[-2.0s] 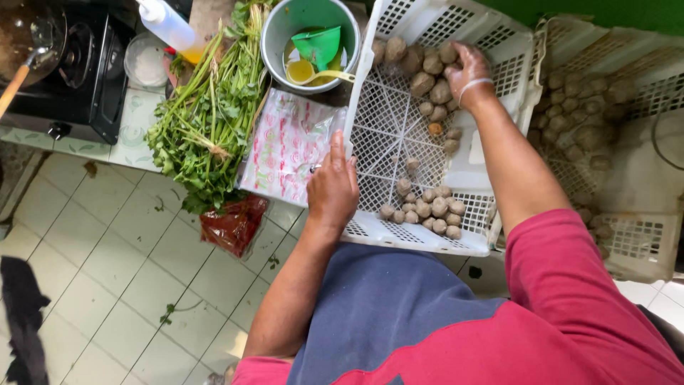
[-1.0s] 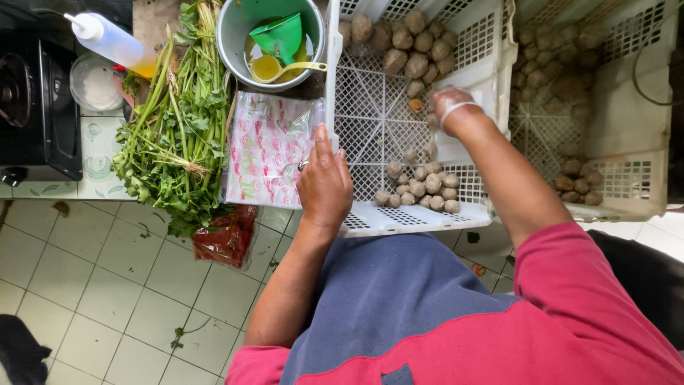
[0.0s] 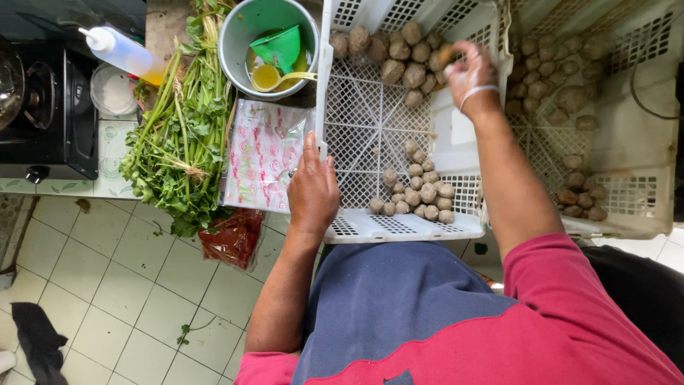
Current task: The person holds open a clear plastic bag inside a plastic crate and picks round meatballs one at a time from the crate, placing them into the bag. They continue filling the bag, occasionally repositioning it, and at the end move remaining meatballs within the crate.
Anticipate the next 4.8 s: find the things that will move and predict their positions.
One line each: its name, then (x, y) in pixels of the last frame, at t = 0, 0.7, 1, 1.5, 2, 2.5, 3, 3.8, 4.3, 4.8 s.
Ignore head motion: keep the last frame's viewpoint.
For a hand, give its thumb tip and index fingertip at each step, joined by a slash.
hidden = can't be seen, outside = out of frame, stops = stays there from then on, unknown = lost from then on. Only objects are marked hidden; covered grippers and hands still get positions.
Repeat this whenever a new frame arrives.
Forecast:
small orange-brown fried piece: (446, 53) hidden hidden hidden (456, 42) stops
round grey meatball: hidden hidden hidden (388, 182) (534, 201) (603, 195) hidden hidden hidden hidden
round grey meatball: hidden hidden hidden hidden hidden hidden hidden (421, 168) (398, 92) (400, 93)
left hand: (330, 159)/(307, 131) (329, 159)/(307, 131) (331, 160)/(309, 131) (339, 160)/(314, 132) (332, 163)/(314, 133) (322, 184)/(308, 154) (328, 190)/(321, 178) (360, 197)/(355, 185) stops
right hand: (443, 74)/(442, 65) (408, 174)/(402, 165) (416, 186)/(386, 170) (397, 187)/(391, 175) (541, 181)/(530, 194) (638, 190)/(613, 184) (502, 145)/(500, 140) (416, 179)/(414, 170) (396, 104)/(406, 80) (440, 126)/(426, 115)

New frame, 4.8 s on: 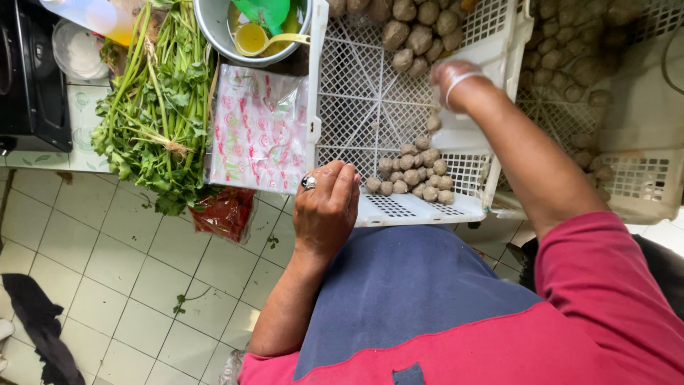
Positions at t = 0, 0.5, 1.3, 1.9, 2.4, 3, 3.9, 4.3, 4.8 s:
right hand: (444, 98)/(428, 85) (395, 148)/(391, 143) (565, 100)/(557, 102) (436, 174)/(426, 165) (426, 165)/(419, 158) (489, 99)/(462, 105) outside (423, 155)/(409, 128) (435, 191)/(412, 180)

